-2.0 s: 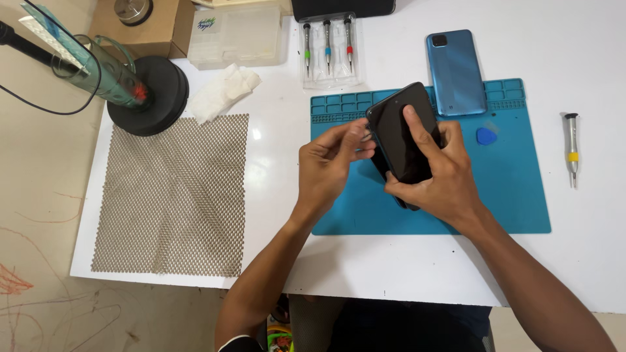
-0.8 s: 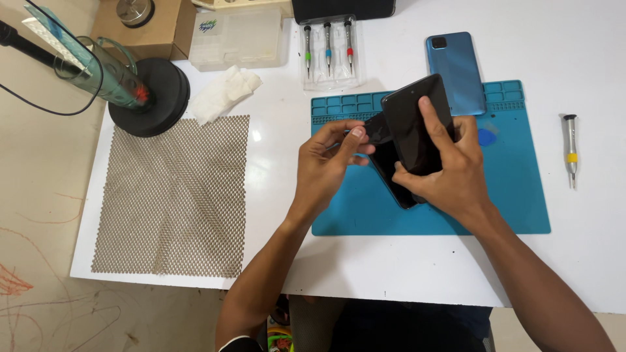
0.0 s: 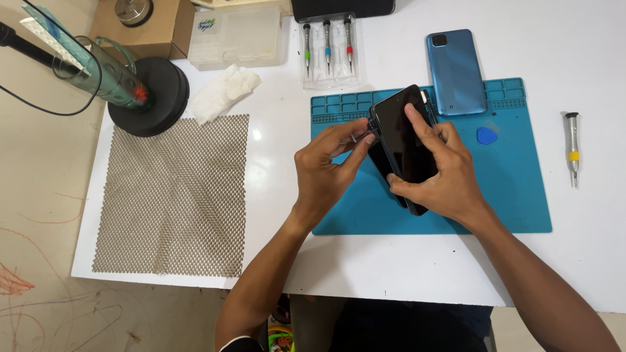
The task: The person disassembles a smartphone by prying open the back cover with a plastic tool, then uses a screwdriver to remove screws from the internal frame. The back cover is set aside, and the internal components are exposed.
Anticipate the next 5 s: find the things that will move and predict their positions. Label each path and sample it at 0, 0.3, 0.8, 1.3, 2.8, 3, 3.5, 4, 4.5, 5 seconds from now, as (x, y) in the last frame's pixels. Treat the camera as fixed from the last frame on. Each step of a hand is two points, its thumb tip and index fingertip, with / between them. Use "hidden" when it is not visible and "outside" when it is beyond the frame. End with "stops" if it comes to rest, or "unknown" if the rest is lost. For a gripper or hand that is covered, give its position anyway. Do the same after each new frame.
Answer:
dark grey phone with white sticker: (406, 145) (408, 140) (407, 147) (402, 152) (402, 154) (402, 150) (404, 157) (346, 135) (293, 134) (292, 137)
blue-edged phone with black screen: (384, 168) (384, 168) (384, 168) (384, 168) (384, 168) (384, 168) (384, 168) (384, 168) (384, 168) (370, 166)
left hand: (369, 139)/(366, 120) (369, 140)/(367, 123) (365, 139)/(364, 112) (370, 141)/(384, 135) (407, 173)/(397, 122) (391, 152)/(391, 124) (396, 160)/(396, 138) (337, 131)/(336, 120) (287, 132)/(282, 127) (290, 135)/(265, 124)
right hand: (392, 182)/(407, 110) (394, 179)/(407, 111) (394, 183)/(409, 109) (393, 193)/(400, 120) (418, 145)/(405, 136) (424, 139)/(411, 134) (447, 121)/(418, 131) (412, 138)/(420, 122) (403, 144)/(411, 124) (383, 167)/(403, 129)

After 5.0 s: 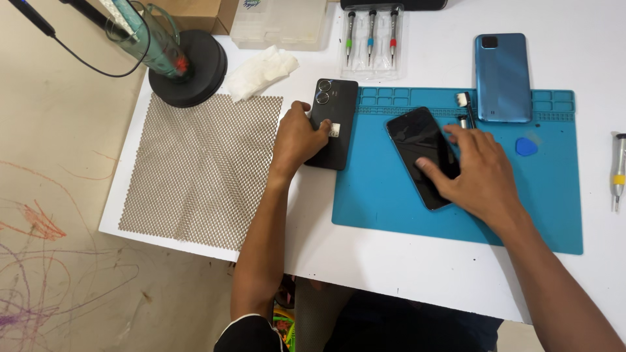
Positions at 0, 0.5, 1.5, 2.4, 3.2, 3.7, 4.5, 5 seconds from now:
blue-edged phone with black screen: (423, 156) (423, 154) (449, 134) (545, 127) (552, 137) (517, 155) (508, 159) (511, 159)
silver screwdriver with orange-red band: (464, 124) (464, 124) (464, 124) (464, 124) (489, 155) (474, 120) (472, 125) (470, 128)
left hand: (328, 123)/(305, 108) (331, 121)/(305, 106) (447, 184)/(437, 119) (439, 156)/(440, 137) (451, 159)/(470, 154) (481, 123)/(490, 114) (486, 126)/(489, 118) (478, 128)/(478, 123)
right hand: (420, 166)/(447, 130) (407, 184)/(446, 131) (442, 160)/(456, 124) (550, 107)/(543, 103) (558, 119)/(549, 111) (518, 135)/(507, 125) (508, 141)/(507, 125) (499, 146)/(520, 131)

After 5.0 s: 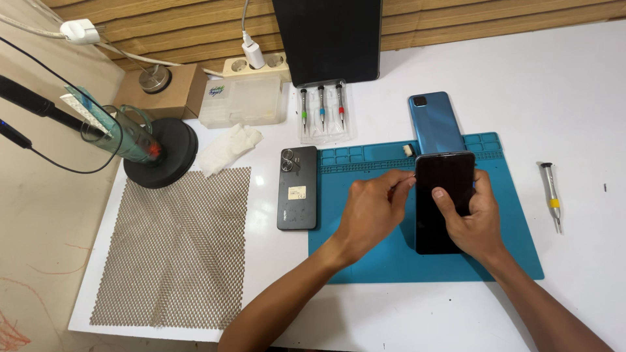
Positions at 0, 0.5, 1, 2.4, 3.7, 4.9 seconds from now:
blue-edged phone with black screen: (444, 203) (447, 206) (449, 203) (388, 164) (444, 200) (450, 216)
blue plastic pry pick: hidden hidden hidden hidden (440, 185) (427, 177)
silver screwdriver with orange-red band: (391, 190) (392, 192) (390, 185) (377, 225) hidden hidden
left hand: (410, 182)/(411, 177) (420, 182)/(421, 176) (414, 177)/(414, 171) (381, 162)/(385, 155) (444, 206)/(429, 169) (427, 180)/(427, 170)
right hand: (437, 192)/(451, 176) (445, 189)/(445, 173) (446, 187)/(448, 172) (459, 180)/(454, 173) (447, 188)/(441, 185) (450, 193)/(452, 195)

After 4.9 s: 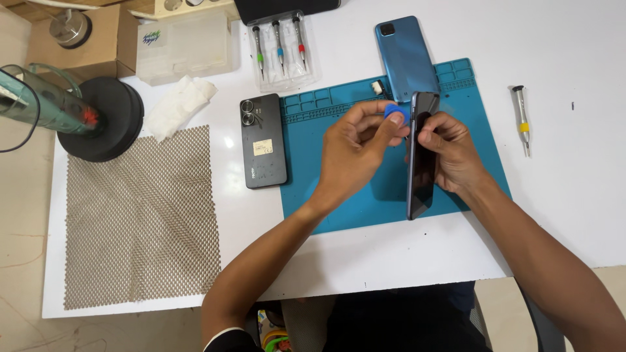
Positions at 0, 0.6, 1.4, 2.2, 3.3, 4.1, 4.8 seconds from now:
blue plastic pry pick: (397, 114) (395, 120) (401, 125) (401, 126) (390, 156) (390, 156) hidden
left hand: (397, 118)/(397, 107) (400, 123)/(392, 122) (398, 127)/(402, 125) (397, 129)/(404, 129) (397, 122)/(399, 119) (382, 121)/(387, 120) (380, 125)/(381, 123)
right hand: (423, 131)/(425, 133) (414, 142)/(420, 139) (417, 146)/(425, 143) (417, 149)/(424, 144) (407, 144)/(409, 138) (398, 143)/(402, 138) (393, 147)/(395, 141)

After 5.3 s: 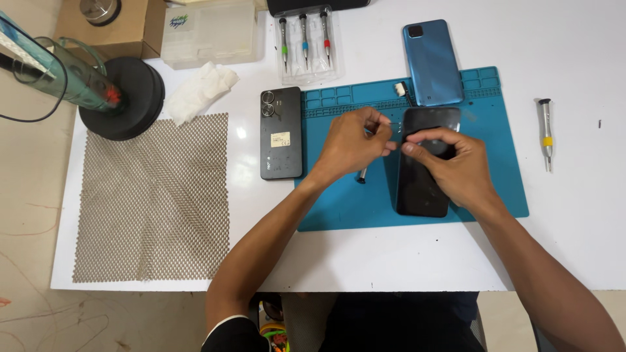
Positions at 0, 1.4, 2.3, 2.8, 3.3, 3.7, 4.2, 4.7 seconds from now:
blue-edged phone with black screen: (427, 162) (468, 131) (450, 143) (449, 144) stops
blue plastic pry pick: hidden (406, 157) (418, 115) (423, 118) (421, 108) (426, 108) (421, 122) (421, 119)
small black SIM tray: (394, 125) (340, 116) stops
left hand: (388, 128)/(389, 129) (409, 170)/(409, 152) (418, 117)/(428, 106) (420, 129)/(422, 102) (420, 118)/(426, 105) (413, 112)/(425, 107) (420, 125)/(425, 107) (422, 125)/(422, 112)
right hand: (407, 150)/(410, 145) (473, 102)/(496, 79) (468, 110)/(461, 104) (464, 113)/(459, 106) (461, 115)/(458, 107) (460, 115)/(458, 107) (459, 119)/(459, 107) (455, 120)/(458, 109)

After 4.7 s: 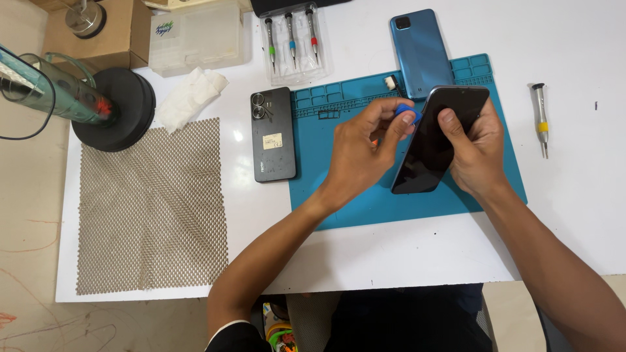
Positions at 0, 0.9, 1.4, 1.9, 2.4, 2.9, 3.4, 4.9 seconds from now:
blue plastic pry pick: (408, 113) (405, 115) (405, 113) (398, 115) (403, 112) (415, 124) (411, 120) (407, 121)
right hand: (445, 111)/(448, 100) (432, 120)/(459, 112) (430, 120)/(459, 114) (430, 120)/(453, 112) (445, 117)/(451, 106) (454, 113)/(453, 104) (449, 119)/(454, 109) (432, 127)/(465, 119)

